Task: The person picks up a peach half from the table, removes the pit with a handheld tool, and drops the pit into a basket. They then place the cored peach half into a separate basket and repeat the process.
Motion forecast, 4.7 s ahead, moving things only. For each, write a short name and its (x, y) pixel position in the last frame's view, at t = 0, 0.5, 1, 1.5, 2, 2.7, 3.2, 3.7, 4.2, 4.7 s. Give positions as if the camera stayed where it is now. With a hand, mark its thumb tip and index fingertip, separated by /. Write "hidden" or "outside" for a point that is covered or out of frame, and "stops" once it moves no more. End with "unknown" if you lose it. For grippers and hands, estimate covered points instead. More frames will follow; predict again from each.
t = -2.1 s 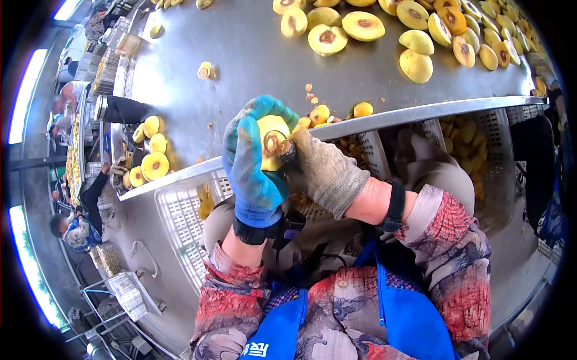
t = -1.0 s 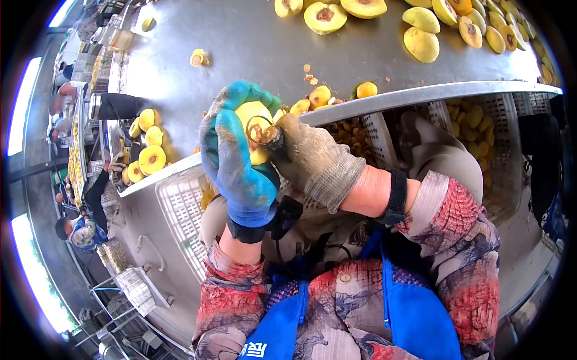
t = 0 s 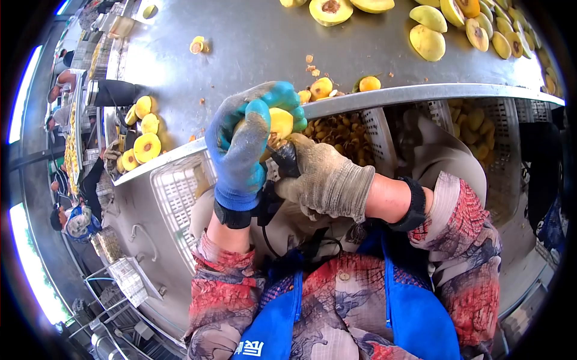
black-handled pitting tool: (285, 158) (291, 163) (293, 162) (296, 170) (311, 178) (313, 185) (324, 209) (312, 205) (302, 184) hidden
yellow peach half: (274, 128) (280, 130) (254, 129) (281, 127) (320, 139) (329, 139) (306, 158) (286, 150) (292, 139) (240, 136)
peach pit with flesh: (275, 140) hidden hidden hidden hidden hidden hidden hidden (288, 153) (299, 150)
left hand: (258, 106)/(272, 92) (279, 102)/(294, 96) (284, 115)/(278, 103) (299, 127)/(299, 104) (339, 139)/(332, 115) (356, 148)/(350, 124) (340, 185)/(353, 139) (323, 176)/(341, 131) (260, 103)/(313, 87) (216, 99)/(236, 85)
right hand: (268, 178)/(266, 141) (278, 202)/(276, 179) (272, 200)/(278, 177) (287, 208)/(289, 190) (315, 225)/(289, 177) (317, 227)/(301, 201) (312, 250)/(320, 247) (311, 251)/(317, 246) (289, 232)/(299, 225) (324, 160)/(322, 149)

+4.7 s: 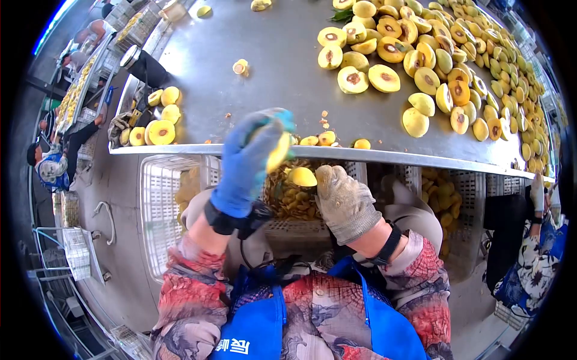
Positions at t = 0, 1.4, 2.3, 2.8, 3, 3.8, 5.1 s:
black-handled pitting tool: hidden (316, 189) (302, 149) (296, 160) (297, 163) (303, 185) (310, 194)
yellow peach half: (352, 79) (280, 65) (287, 135) (291, 143) (293, 143) (304, 154) (304, 166)
peach pit with flesh: (352, 77) hidden (289, 135) (293, 143) (295, 144) hidden hidden
left hand: (273, 120)/(284, 116) (271, 53)/(286, 55) (268, 109)/(292, 102) (278, 119)/(298, 109) (283, 119)/(302, 114) (313, 147)/(324, 141) (320, 157)/(335, 156)
right hand: (318, 188)/(320, 179) (323, 194)/(323, 186) (294, 157)/(303, 147) (289, 167)/(296, 155) (285, 174)/(296, 157) (288, 203)/(295, 185) (302, 221)/(306, 222)

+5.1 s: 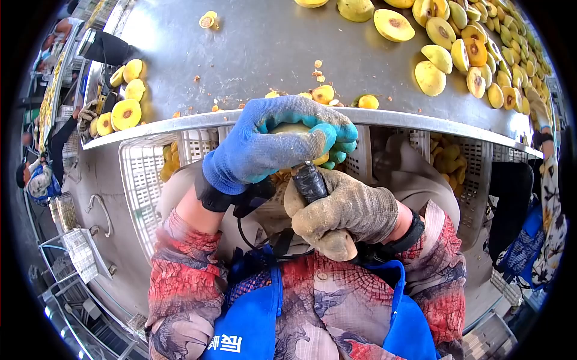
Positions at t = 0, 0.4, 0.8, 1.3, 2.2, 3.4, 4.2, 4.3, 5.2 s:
black-handled pitting tool: (309, 184) (301, 183) (305, 189) (303, 172) (308, 167) (302, 176) (308, 185) (303, 189) (322, 190)
yellow peach half: (298, 141) (297, 143) (293, 146) (302, 137) (307, 126) (224, 122) hidden hidden hidden
yellow peach half: (311, 2) (311, 2) (311, 2) (311, 2) (311, 2) (311, 2) (311, 2) (311, 2) (251, 22)
peach pit with flesh: hidden hidden hidden hidden (306, 134) (285, 175) hidden hidden hidden
peach pit with flesh: outside outside outside outside outside outside outside outside (292, 36)
left hand: (322, 129)/(342, 125) (327, 141)/(341, 130) (319, 139)/(342, 132) (318, 114)/(334, 111) (287, 77)/(330, 82) (174, 78)/(227, 61) (124, 174)/(118, 156) (134, 144)/(125, 114) (250, 3)/(272, 3)
right hand: (301, 226)/(305, 222) (283, 224)/(294, 217) (304, 234)/(307, 230) (284, 196)/(291, 168) (294, 209)/(295, 211) (313, 180)/(312, 170) (326, 178)/(324, 173) (322, 182)/(320, 178) (332, 203)/(328, 183)

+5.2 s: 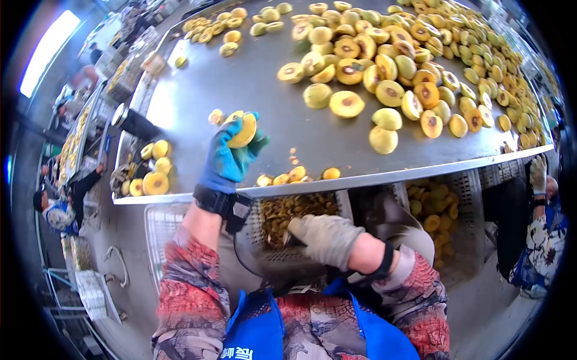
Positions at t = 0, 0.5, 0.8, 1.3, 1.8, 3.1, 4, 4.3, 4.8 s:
black-handled pitting tool: (292, 238) (273, 193) (267, 192) (262, 204) (265, 208) (275, 224) (275, 237) (280, 240) (287, 245)
yellow peach half: (240, 129) (249, 183) (252, 187) (252, 195) (254, 198) (267, 203) (257, 191) hidden hidden
peach pit with flesh: (262, 141) (246, 184) (251, 185) (251, 191) (254, 195) hidden (266, 228) hidden hidden
left hand: (235, 122)/(249, 117) (222, 161)/(253, 153) (231, 170)/(253, 160) (234, 176)/(253, 171) (245, 178)/(260, 177) (277, 195)/(285, 188) (235, 166)/(265, 167) (174, 195)/(175, 191) (351, 102)/(349, 76)
right hand: (299, 246)/(297, 234) (262, 205)/(274, 188) (262, 201)/(269, 190) (255, 218)/(262, 196) (259, 215)/(265, 205) (263, 245)/(268, 238) (268, 246)/(272, 227) (305, 238)/(304, 236) (301, 244)/(300, 241)

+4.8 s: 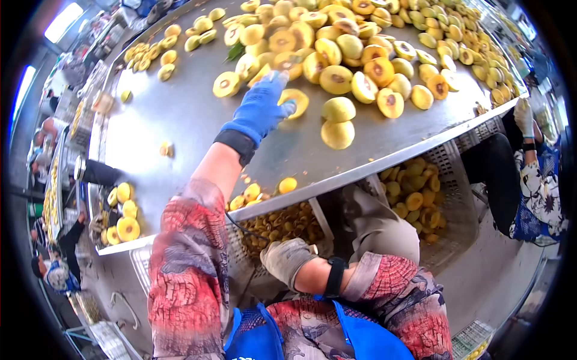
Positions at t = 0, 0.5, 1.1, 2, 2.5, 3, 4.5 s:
black-handled pitting tool: (257, 271) (267, 274) (229, 224) (233, 233) (237, 247) (239, 244) hidden
large yellow peach half: (293, 103) (226, 143) (206, 217) (215, 225) (226, 231) (222, 226) (179, 267)
peach pit with flesh: hidden hidden (199, 222) (207, 231) (210, 236) (213, 240) hidden
left hand: (291, 102)/(284, 73) (223, 135)/(227, 126) (166, 201)/(198, 186) (189, 207)/(211, 198) (206, 212)/(232, 212) (189, 208)/(215, 198) (165, 262)/(167, 245)
right hand: (275, 261)/(275, 259) (279, 273)/(275, 268) (225, 239)/(233, 216) (229, 244)/(236, 230) (230, 271)/(236, 262) (234, 258)/(238, 239) (247, 240)/(244, 234)

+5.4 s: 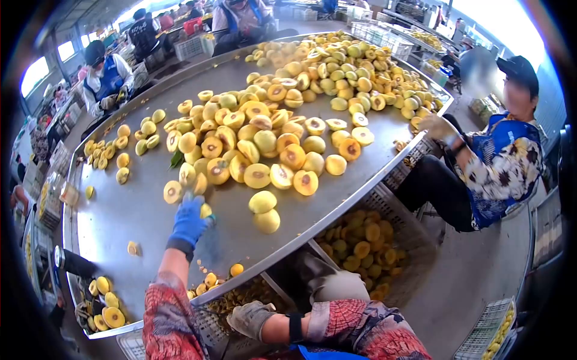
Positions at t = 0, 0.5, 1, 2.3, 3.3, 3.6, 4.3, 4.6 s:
black-handled pitting tool: hidden hidden (206, 292) (209, 267) (195, 298) (201, 294) (195, 296) (195, 301)
greenish-yellow peach half: (205, 211) (159, 266) (163, 286) (188, 291) (187, 299) (172, 291) (175, 299) (175, 303)
left hand: (210, 219)/(203, 201) (143, 259)/(146, 250) (131, 278)/(160, 262) (165, 289)/(173, 273) (186, 292)/(184, 282) (150, 280)/(165, 265) (155, 294)/(165, 274) (158, 301)/(165, 280)
right hand: (240, 323)/(240, 320) (227, 321)/(223, 314) (201, 310)/(201, 287) (197, 282)/(202, 265) (199, 299)/(196, 298) (197, 308)/(200, 290) (192, 306)/(198, 294) (189, 309)/(195, 298)

